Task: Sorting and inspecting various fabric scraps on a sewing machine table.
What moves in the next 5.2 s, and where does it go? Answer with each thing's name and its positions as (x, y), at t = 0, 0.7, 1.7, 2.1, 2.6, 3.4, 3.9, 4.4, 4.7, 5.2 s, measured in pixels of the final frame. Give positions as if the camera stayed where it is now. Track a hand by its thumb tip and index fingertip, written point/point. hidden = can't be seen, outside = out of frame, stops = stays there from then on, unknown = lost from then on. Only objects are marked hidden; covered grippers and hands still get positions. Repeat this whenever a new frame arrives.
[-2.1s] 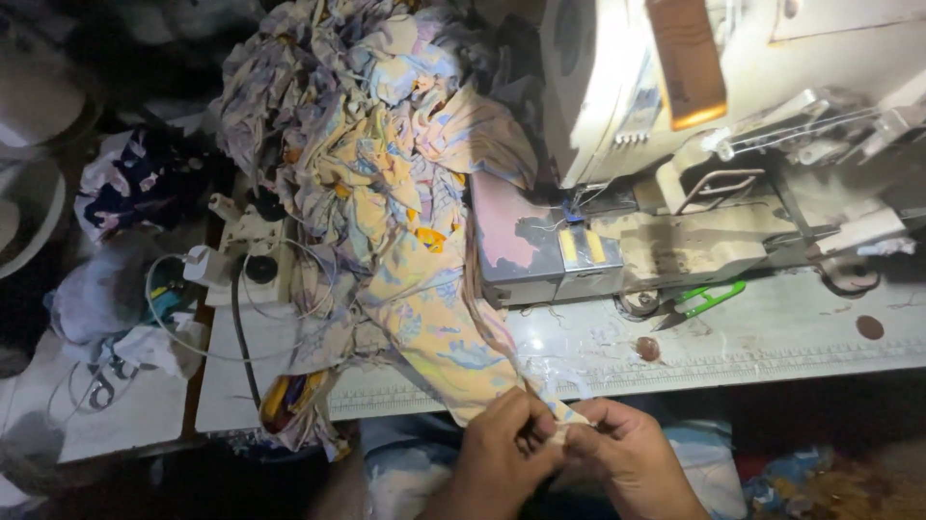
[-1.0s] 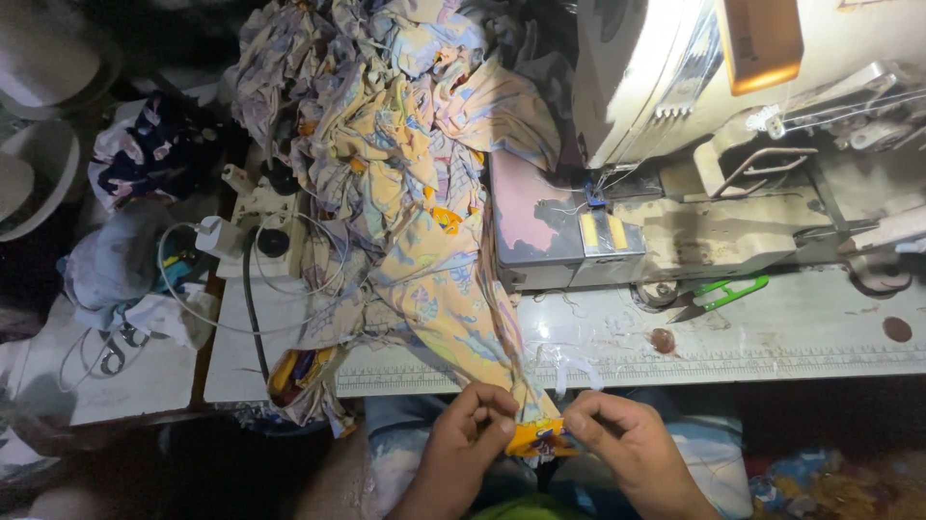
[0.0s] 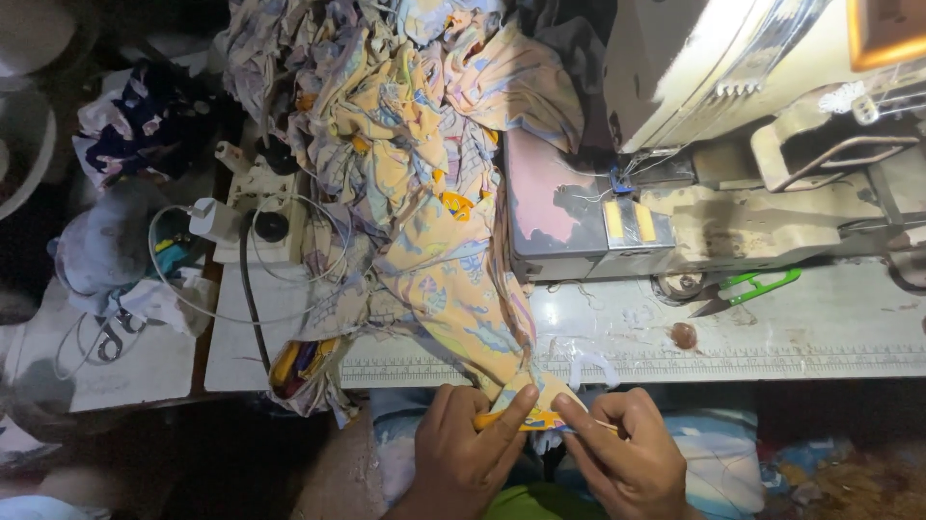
orange patterned garment: (466, 303) (460, 308) (549, 257) (548, 240) (548, 244) (545, 223) (535, 217) (528, 220) (531, 221) (541, 220)
left hand: (519, 418)/(530, 382) (532, 441)/(528, 407) (590, 163)/(583, 163) (604, 122)/(605, 126) (590, 141)/(603, 110) (587, 129)/(598, 86) (599, 153)/(607, 140) (575, 141)/(543, 142) (574, 164)/(568, 145) (585, 128)/(570, 150)
right hand: (570, 428)/(564, 392) (591, 437)/(580, 408) (629, 264)/(614, 313) (630, 269)/(613, 283) (620, 263)/(611, 295) (625, 267)/(629, 232) (641, 247)/(625, 215) (633, 227)/(623, 223) (634, 213)/(625, 233) (642, 218)/(629, 246)

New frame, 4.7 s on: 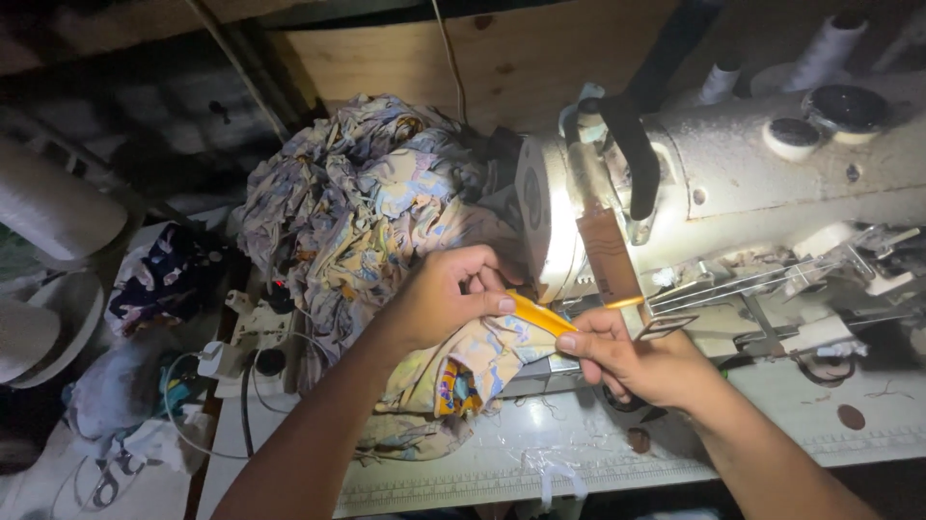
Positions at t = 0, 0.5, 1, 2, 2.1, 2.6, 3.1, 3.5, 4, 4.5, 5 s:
orange patterned garment: (485, 351) (489, 354) (486, 362) (481, 375) (497, 373) (523, 383) (501, 358) (491, 358) (484, 389) (536, 391) (540, 394)
left hand: (511, 307)/(507, 291) (511, 286)/(505, 299) (516, 326)/(520, 310) (557, 376)/(535, 368) (553, 388)/(528, 372) (539, 361)/(524, 349) (521, 305)/(499, 315) (517, 300)/(501, 307) (538, 334)/(529, 338) (544, 357)/(547, 355) (561, 373)/(561, 369)
right hand: (564, 340)/(562, 354) (567, 346)/(563, 367) (562, 358)/(555, 358) (547, 396)/(556, 416) (554, 413)/(545, 417) (552, 425)/(544, 416) (552, 385)/(541, 368) (553, 373)/(542, 371) (549, 381)/(538, 373) (561, 436)/(552, 431) (559, 424)/(554, 445)

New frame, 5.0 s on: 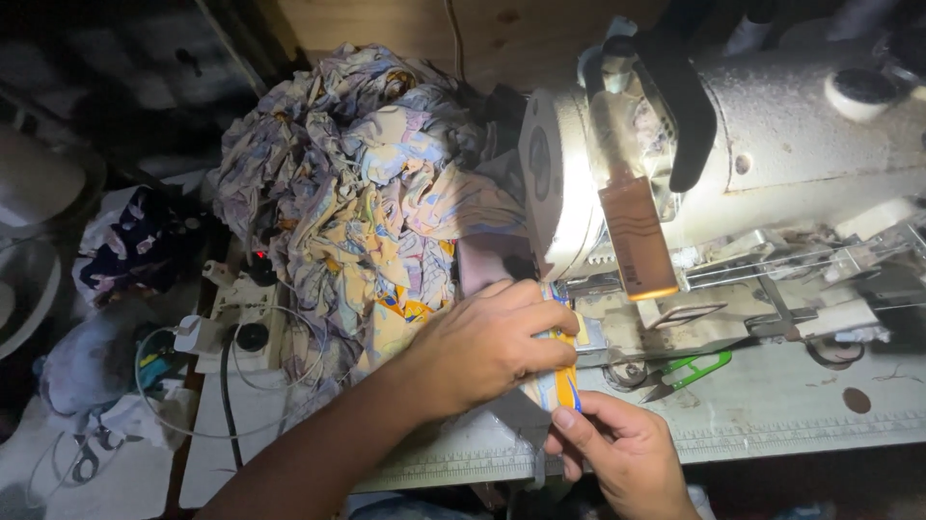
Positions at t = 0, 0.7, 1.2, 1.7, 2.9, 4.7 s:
orange patterned garment: (538, 384) (516, 375) (512, 365) (541, 365) (482, 329) (450, 344)
left hand: (562, 365)/(562, 360) (535, 351)/(520, 342) (539, 342)/(519, 339) (540, 355)/(519, 347) (562, 356)/(539, 370) (501, 282)/(496, 271)
right hand: (556, 414)/(551, 435) (545, 413)/(537, 403) (547, 392)/(542, 370) (550, 409)/(548, 395) (571, 369)/(563, 345) (914, 423)/(879, 389)

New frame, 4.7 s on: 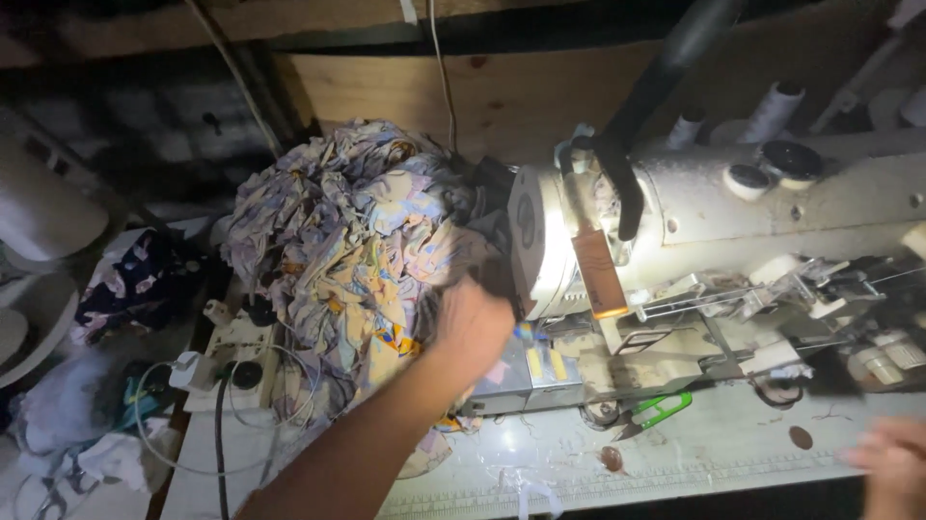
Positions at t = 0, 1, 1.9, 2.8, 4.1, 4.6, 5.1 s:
orange patterned garment: (441, 376) (411, 355) (395, 387) (404, 393) (413, 407) (412, 428) (417, 489)
green thread snips: (655, 412) (529, 363) (554, 407) (563, 449) (571, 460) (663, 433) (683, 436)
left hand: (489, 318)/(484, 309) (467, 353)/(459, 369) (470, 415)/(469, 401) (484, 431)/(478, 415) (519, 423)/(518, 423) outside outside/(29, 432)
right hand: (853, 455)/(822, 425) (519, 370)/(522, 336) (514, 392)/(514, 390) (535, 441)/(531, 432) (544, 453)/(562, 431) (642, 449)/(636, 434) outside

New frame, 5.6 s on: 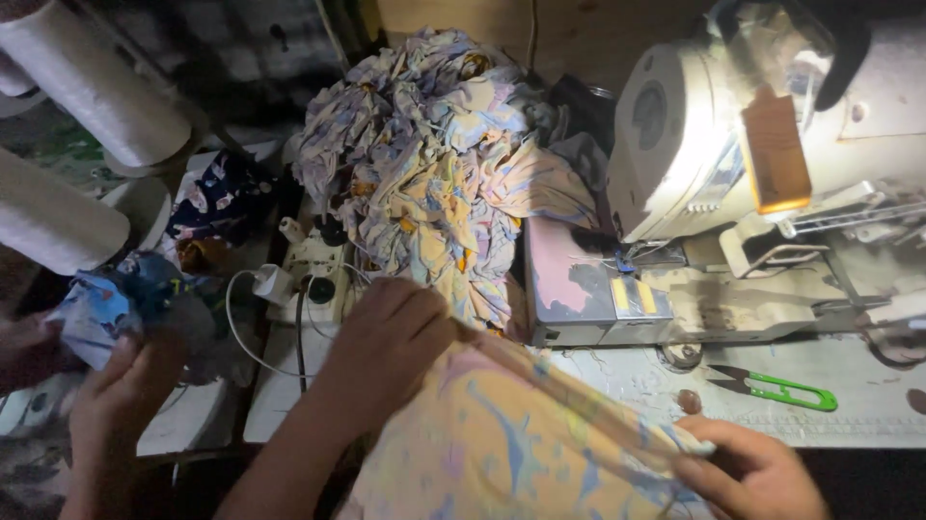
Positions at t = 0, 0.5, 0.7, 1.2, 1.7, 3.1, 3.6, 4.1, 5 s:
orange patterned garment: (506, 433) (516, 406) (510, 385) (523, 408) (521, 403) (513, 395) (553, 358) (564, 345) (561, 348)
left hand: (441, 328)/(438, 341) (471, 352)/(453, 329) (544, 415)/(513, 420) (538, 353)/(510, 375) (574, 408)/(587, 379) (506, 417)/(528, 398) (592, 242)/(563, 270) (591, 240)/(597, 204) (588, 226)/(604, 185)
right hand: (679, 466)/(669, 450) (643, 418)/(643, 404) (618, 417)/(610, 407) (598, 391)/(592, 403) (633, 419)/(610, 403) (615, 446)/(608, 417) (621, 331)/(591, 342) (623, 355)/(602, 371) (622, 383)/(603, 399)

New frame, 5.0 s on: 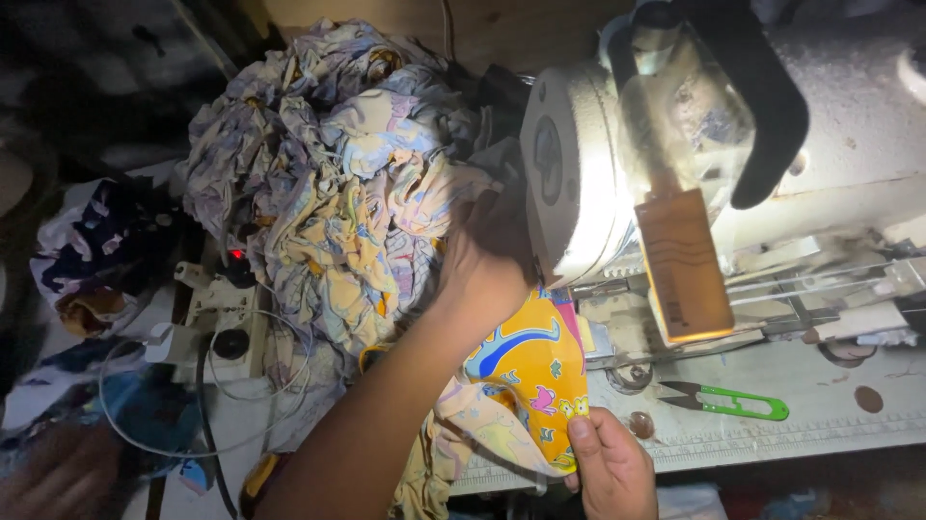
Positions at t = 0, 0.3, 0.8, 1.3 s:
orange patterned garment: (506, 390) (508, 380) (500, 357) (462, 346)
left hand: (524, 251)/(537, 205) (530, 225)/(528, 182) (472, 368)/(438, 400) (460, 398)/(464, 395)
right hand: (576, 418)/(558, 434) (575, 406)/(559, 419) (626, 383)/(602, 384) (527, 378)/(484, 357)

